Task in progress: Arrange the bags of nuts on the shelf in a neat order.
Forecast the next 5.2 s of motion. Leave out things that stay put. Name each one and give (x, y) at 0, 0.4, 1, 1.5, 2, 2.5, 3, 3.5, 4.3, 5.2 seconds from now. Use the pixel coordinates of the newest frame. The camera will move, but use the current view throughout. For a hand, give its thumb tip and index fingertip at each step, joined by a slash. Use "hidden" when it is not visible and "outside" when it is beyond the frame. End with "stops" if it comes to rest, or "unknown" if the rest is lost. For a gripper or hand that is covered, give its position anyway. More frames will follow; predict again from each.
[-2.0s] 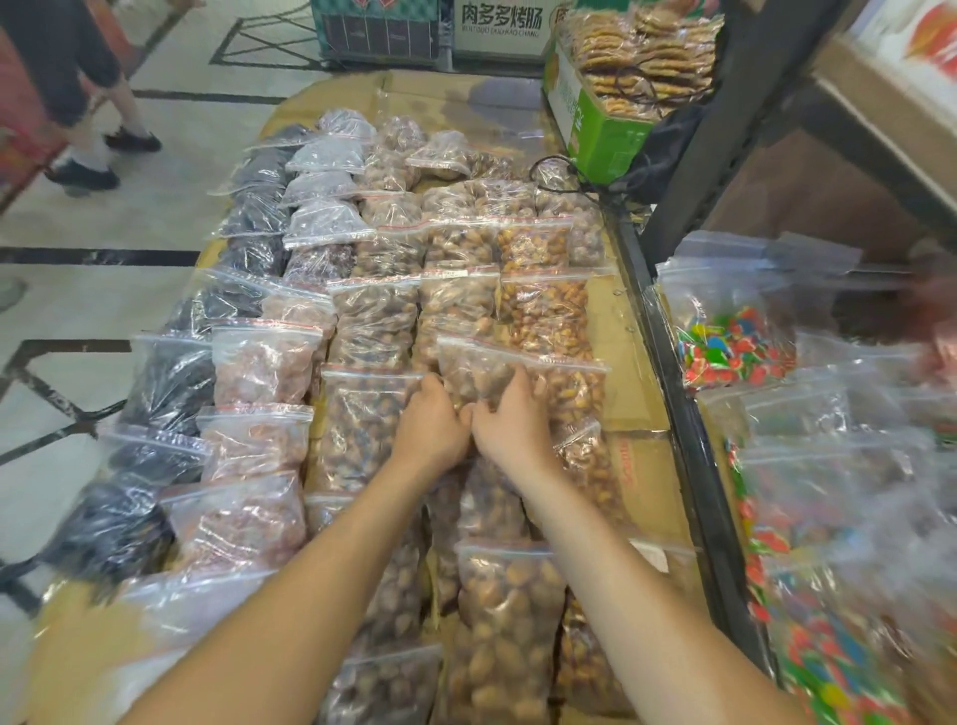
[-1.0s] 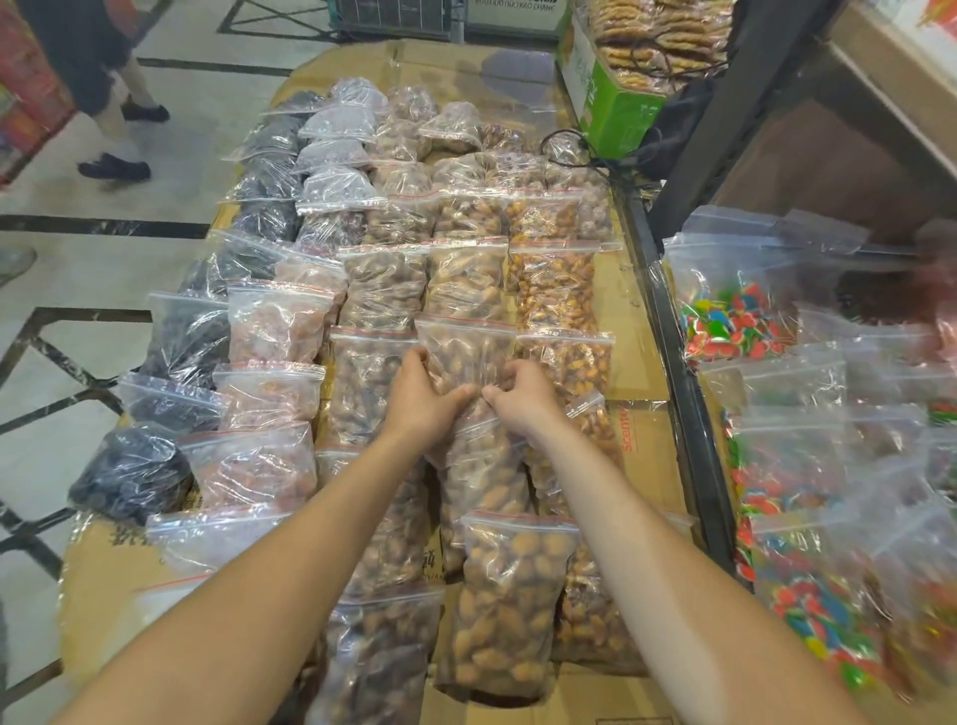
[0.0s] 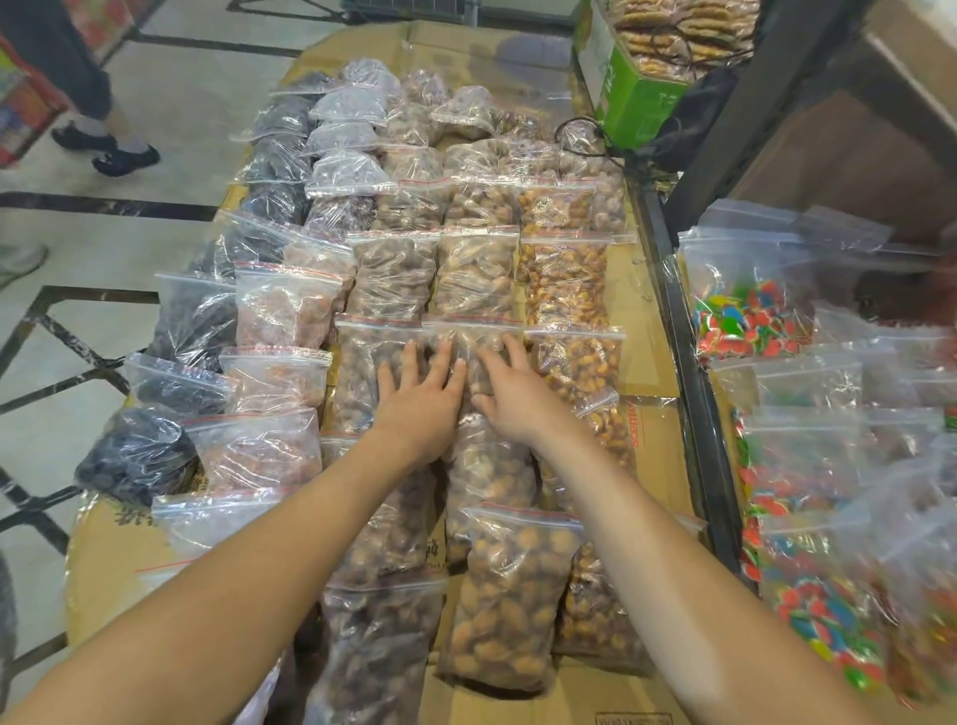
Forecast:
clear bag of tan pecans: (490, 466) (490, 466) (482, 459) (481, 468) (481, 482) (474, 490) stops
clear bag of tan pecans: (508, 598) (508, 598) (508, 598) (508, 598) (508, 598) (508, 598) (508, 598) (503, 594) (510, 560) (485, 572)
left hand: (445, 415)/(458, 352) (441, 426)/(450, 391) (474, 496)/(455, 485) (492, 507)/(448, 473) (496, 524)/(445, 463) (449, 537)/(460, 466) (454, 543)/(473, 472) (459, 550)/(479, 488) (514, 645)/(470, 591) outside/(449, 688)
right hand: (476, 395)/(483, 339) (525, 373)/(527, 361) (508, 484)/(516, 455) (485, 499)/(517, 456) (494, 519)/(511, 487) (490, 524)/(499, 458) (496, 529)/(505, 474) (513, 584)/(512, 542) (533, 647)/(550, 617) (477, 683)/(522, 627)

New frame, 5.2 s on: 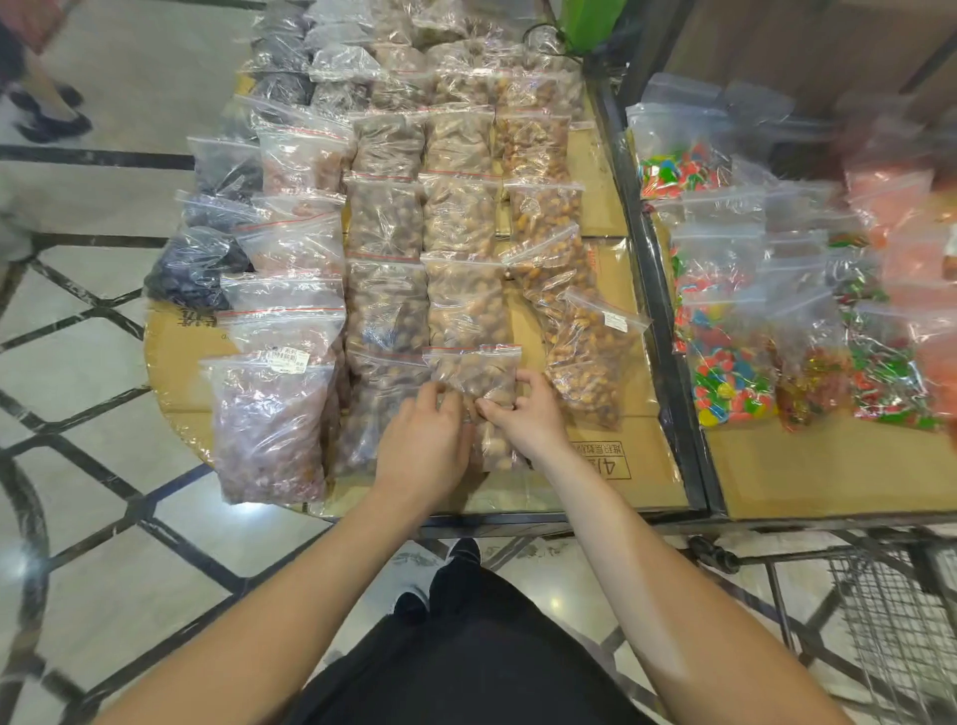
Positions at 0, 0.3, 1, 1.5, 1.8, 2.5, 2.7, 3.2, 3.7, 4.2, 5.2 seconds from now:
clear bag of tan pecans: (477, 401) (477, 406) (474, 402) (477, 409) (464, 418) stops
left hand: (465, 424)/(455, 403) (470, 417)/(460, 375) (492, 422)/(472, 371) (519, 398)/(479, 377) (506, 296)/(498, 266) (531, 159)/(509, 145) (534, 146)/(503, 132) (543, 157)/(511, 117) (541, 166)/(526, 134) (536, 212)/(514, 215) (544, 220)/(515, 206)
right hand: (476, 404)/(507, 378) (476, 413)/(500, 372) (494, 422)/(500, 381) (507, 385)/(507, 367) (544, 272)/(545, 255) (560, 140)/(573, 143) (547, 140)/(556, 145) (542, 154)/(546, 152) (537, 149)/(548, 123) (566, 202)/(576, 217) (548, 220)/(558, 221)

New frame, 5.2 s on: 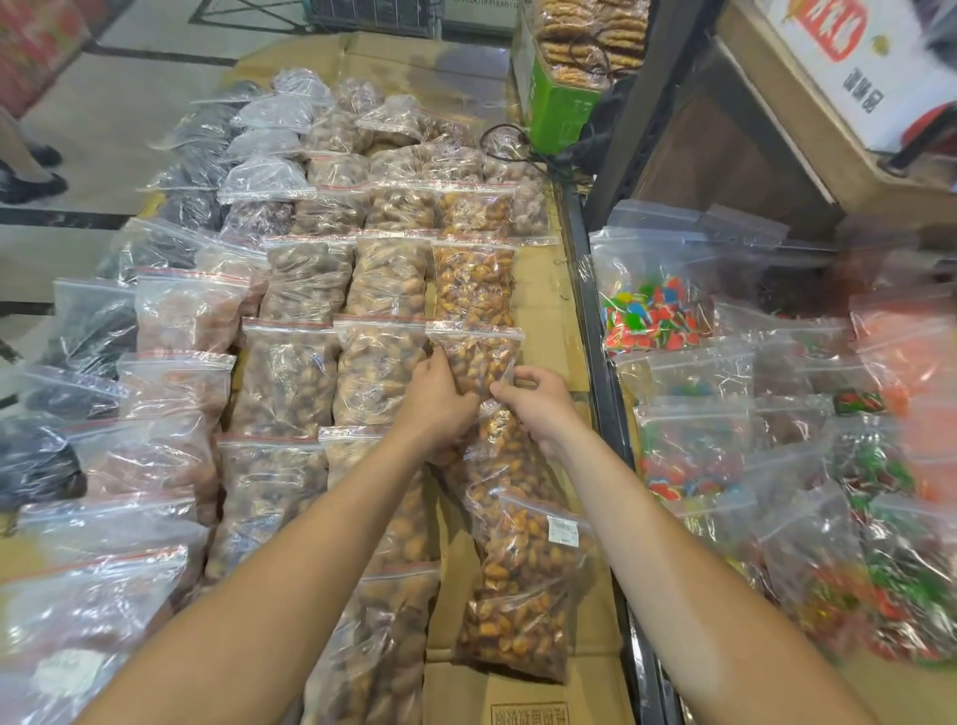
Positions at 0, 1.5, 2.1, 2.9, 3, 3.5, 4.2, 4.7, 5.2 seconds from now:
clear bag of orange almonds: (499, 456) (478, 463) (484, 471) (474, 486) stops
almond bag with white label: (520, 583) (520, 583) (520, 583) (504, 603) (506, 596) (502, 593) (487, 594) (480, 588) (500, 622)
left hand: (474, 397)/(446, 364) (468, 510)/(442, 476) (482, 508)/(456, 445) (472, 600)/(463, 556) (478, 633)/(465, 583) (519, 663)/(466, 578) (475, 678)/(460, 606) (427, 646)/(394, 577) (377, 594)/(330, 523)
right hand: (486, 384)/(503, 375) (490, 495)/(502, 468) (496, 490)/(501, 487) (545, 554)/(564, 516) (549, 585)/(567, 548) (522, 634)/(531, 603) (504, 637)/(541, 580) (458, 661)/(480, 583) (427, 586)/(454, 514)

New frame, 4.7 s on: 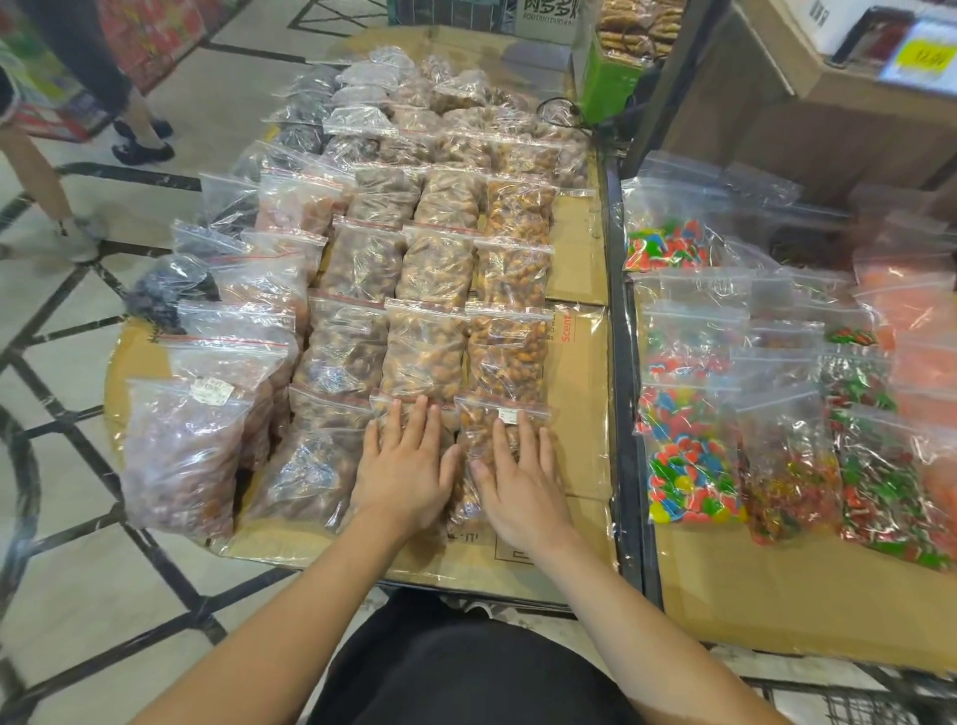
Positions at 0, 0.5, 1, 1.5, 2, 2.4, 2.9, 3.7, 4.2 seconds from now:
almond bag with white label: (496, 460) (510, 492) (510, 492) (510, 492) (510, 492) (510, 492) (510, 492) hidden hidden
left hand: (455, 441)/(433, 401) (420, 404)/(388, 358) (422, 354)/(419, 314) (433, 279)/(427, 250) (442, 267)/(447, 255) (447, 204)/(445, 186) (451, 208)/(448, 186) (467, 195)/(465, 177) (458, 203)/(458, 186)
right hand: (477, 457)/(499, 418) (458, 409)/(485, 366) (439, 354)/(462, 316) (450, 286)/(474, 254) (455, 276)/(460, 257) (466, 205)/(472, 191) (452, 217)/(466, 193) (474, 197)/(482, 183) (463, 207)/(472, 192)

